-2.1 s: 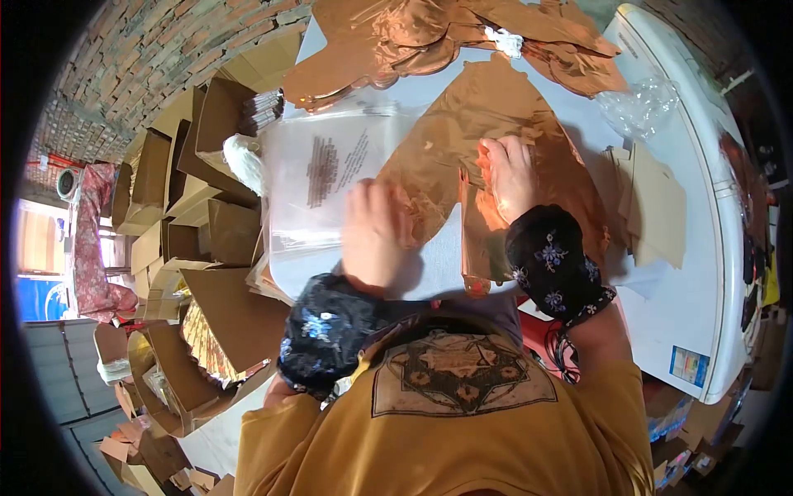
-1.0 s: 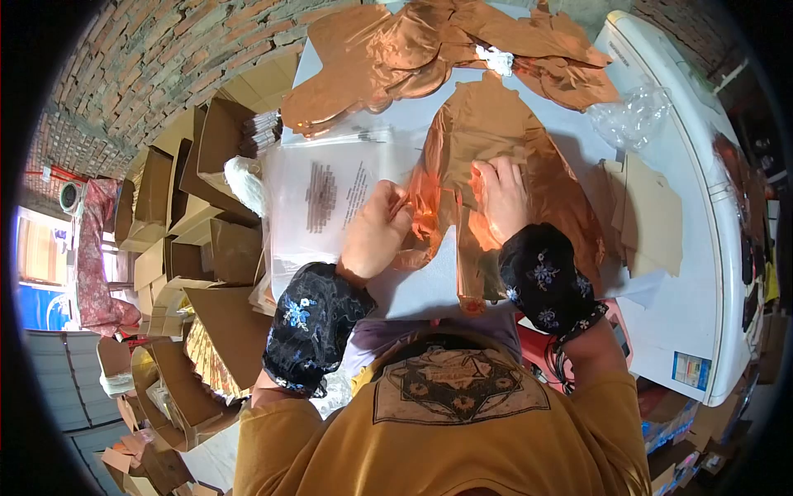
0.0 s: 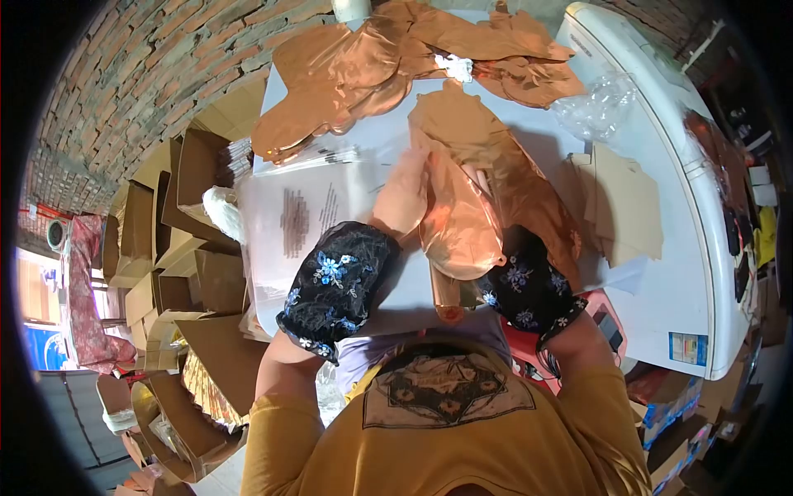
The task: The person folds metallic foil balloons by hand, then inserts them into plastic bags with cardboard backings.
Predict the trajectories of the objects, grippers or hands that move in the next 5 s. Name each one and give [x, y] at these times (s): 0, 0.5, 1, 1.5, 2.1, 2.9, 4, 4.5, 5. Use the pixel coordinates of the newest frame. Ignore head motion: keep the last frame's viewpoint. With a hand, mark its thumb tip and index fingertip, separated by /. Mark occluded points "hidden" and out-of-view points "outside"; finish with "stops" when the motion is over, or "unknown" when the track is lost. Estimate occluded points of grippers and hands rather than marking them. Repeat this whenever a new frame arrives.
copper foil balloon: [471, 188] [474, 188] [476, 192] [475, 197] [473, 200] [477, 194] [480, 195] [488, 200] [482, 195]
left hand: [423, 176]/[427, 151] [430, 188]/[436, 161] [438, 192]/[434, 162] [447, 199]/[438, 165] [452, 201]/[442, 168] [452, 202]/[444, 166] [448, 164]/[440, 128] [454, 231]/[463, 208] [452, 232]/[465, 208]
right hand: [439, 201]/[436, 179] [440, 209]/[440, 180] [442, 202]/[440, 180] [453, 185]/[460, 162] [463, 172]/[463, 155] [460, 253]/[463, 225] [459, 256]/[463, 228] [467, 254]/[470, 226] [560, 268]/[587, 246]

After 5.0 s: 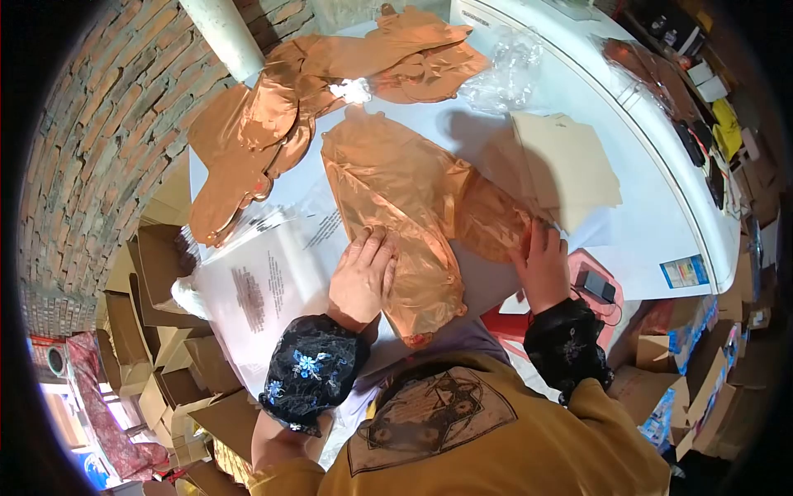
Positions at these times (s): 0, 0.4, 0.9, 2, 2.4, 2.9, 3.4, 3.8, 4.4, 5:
copper foil balloon: [409, 213] [400, 216] [386, 220] [385, 225] [382, 223] [381, 224] [383, 230] [381, 223] stops
left hand: [390, 261]/[395, 234] [389, 262]/[393, 234] [375, 261]/[370, 223] [370, 260]/[380, 230] [366, 257]/[378, 225] [366, 259]/[371, 238] [365, 259]/[377, 234] [401, 275]/[391, 243] [405, 279]/[395, 251] [405, 278]/[396, 245]
right hand: [516, 253]/[537, 222] [497, 255]/[508, 212] [411, 307]/[404, 294] [399, 238]/[390, 201] [400, 241]/[391, 204] [398, 231]/[385, 200] [384, 239]/[364, 206] [390, 233]/[364, 202] [386, 229]/[367, 197] [368, 189]/[370, 151]

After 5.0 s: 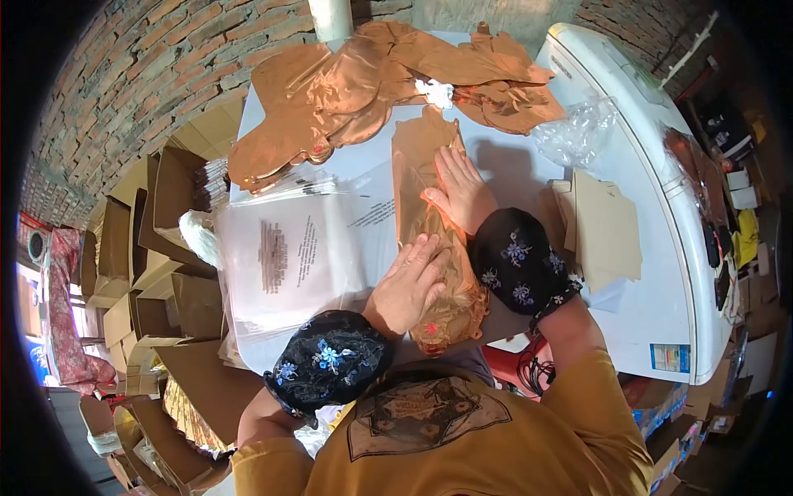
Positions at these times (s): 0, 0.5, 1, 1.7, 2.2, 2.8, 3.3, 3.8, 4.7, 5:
copper foil balloon: [436, 226] [435, 225] [439, 232] [442, 245] [451, 239] [446, 229] [444, 230] [441, 228] [444, 263] [448, 267]
beige cardboard backing card: [607, 228] [607, 228] [607, 228] [607, 228] [607, 228] [608, 233] [626, 228] [595, 164] [428, 201] [429, 201]
left hand: [441, 287]/[444, 253] [441, 289]/[447, 254] [440, 289]/[446, 255] [440, 284]/[448, 256] [443, 284]/[443, 267] [440, 283]/[435, 272] stops
right hand: [429, 192]/[443, 157] [433, 172]/[445, 139] [447, 171]/[445, 141] [437, 352]/[436, 340] [444, 355]/[444, 338] [635, 244]/[643, 254] [656, 256]/[659, 248] [619, 213]/[618, 202] [440, 222]/[432, 206] [441, 222]/[433, 205]

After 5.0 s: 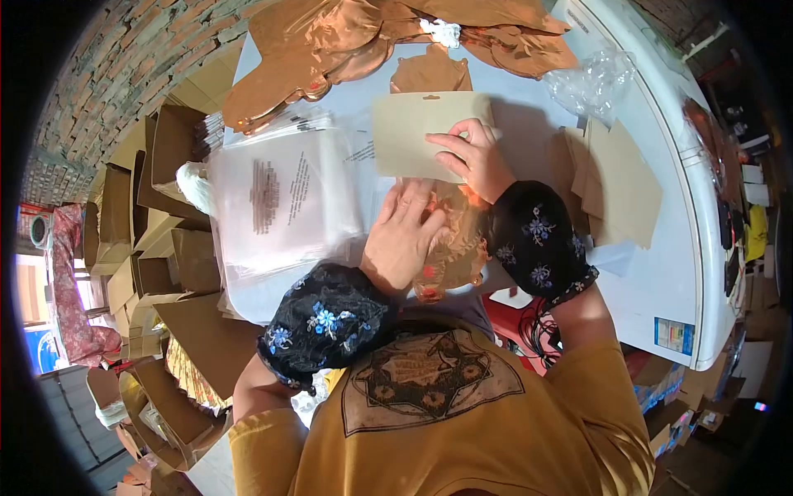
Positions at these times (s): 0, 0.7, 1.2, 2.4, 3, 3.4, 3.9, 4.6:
copper foil balloon: [449, 205] [443, 213] [442, 213] [445, 213] [453, 184] [449, 212] [451, 204] [441, 138]
left hand: [446, 230]/[434, 216] [404, 229]/[406, 198] [398, 220]/[396, 192] [403, 205]/[407, 168] [416, 199]/[416, 191] [407, 215]/[421, 200] [405, 215]/[417, 201] [401, 162]/[394, 158]
right hand: [443, 158]/[435, 140] [444, 168]/[436, 147] [443, 168]/[435, 149] [445, 167]/[436, 148] [451, 169]/[438, 150] [453, 166]/[439, 147] [454, 157]/[440, 138] [478, 126]/[469, 112]

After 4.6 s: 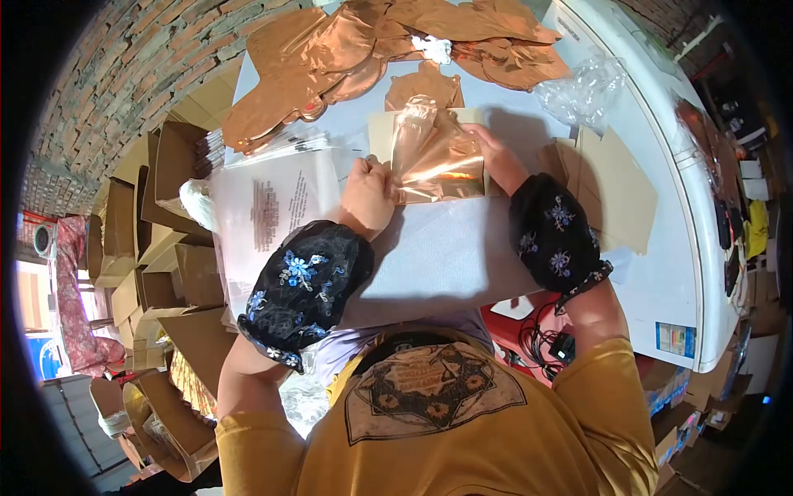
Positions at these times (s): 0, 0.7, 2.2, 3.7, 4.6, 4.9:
left hand: [395, 180]/[388, 176] [416, 207]/[397, 185] [403, 177]/[401, 167] [453, 228]/[445, 186] [449, 207]/[438, 166] [448, 207]/[438, 166]
right hand: [470, 142]/[461, 128] [474, 139]/[459, 135] [459, 145]/[451, 138] [457, 223]/[457, 174] [496, 175]/[502, 150] [485, 148]/[489, 144]

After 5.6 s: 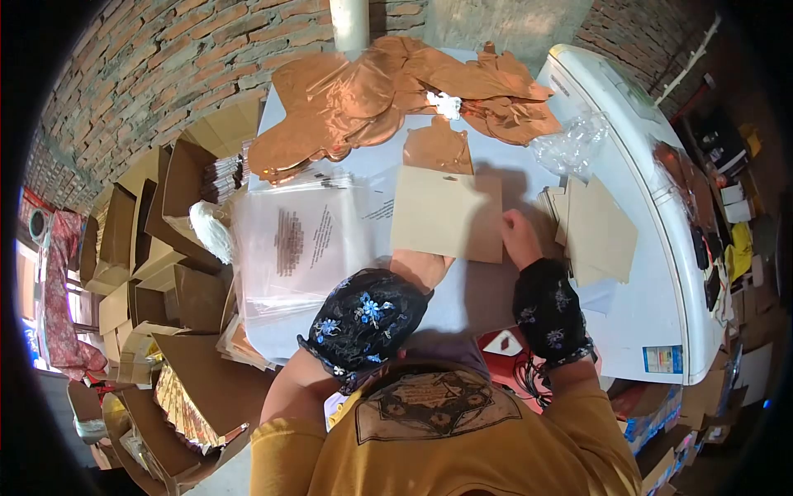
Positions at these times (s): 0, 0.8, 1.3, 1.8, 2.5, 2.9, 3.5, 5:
copper foil balloon: [437, 151] [441, 147] [438, 151] [438, 152] [438, 153] [443, 152] [459, 169] [447, 205]
left hand: [456, 244]/[454, 217] [450, 252]/[438, 219] [438, 268]/[424, 235] [440, 268]/[425, 237] [409, 145]/[403, 142] [422, 149]/[422, 149] [427, 185]/[433, 165] [415, 216]/[433, 192]
right hand: [497, 219]/[500, 217] [447, 217]/[445, 197] [441, 228]/[433, 204] [440, 229]/[434, 206] [440, 227]/[433, 202] [440, 228]/[433, 203] [440, 228]/[433, 202] [442, 232]/[440, 207]

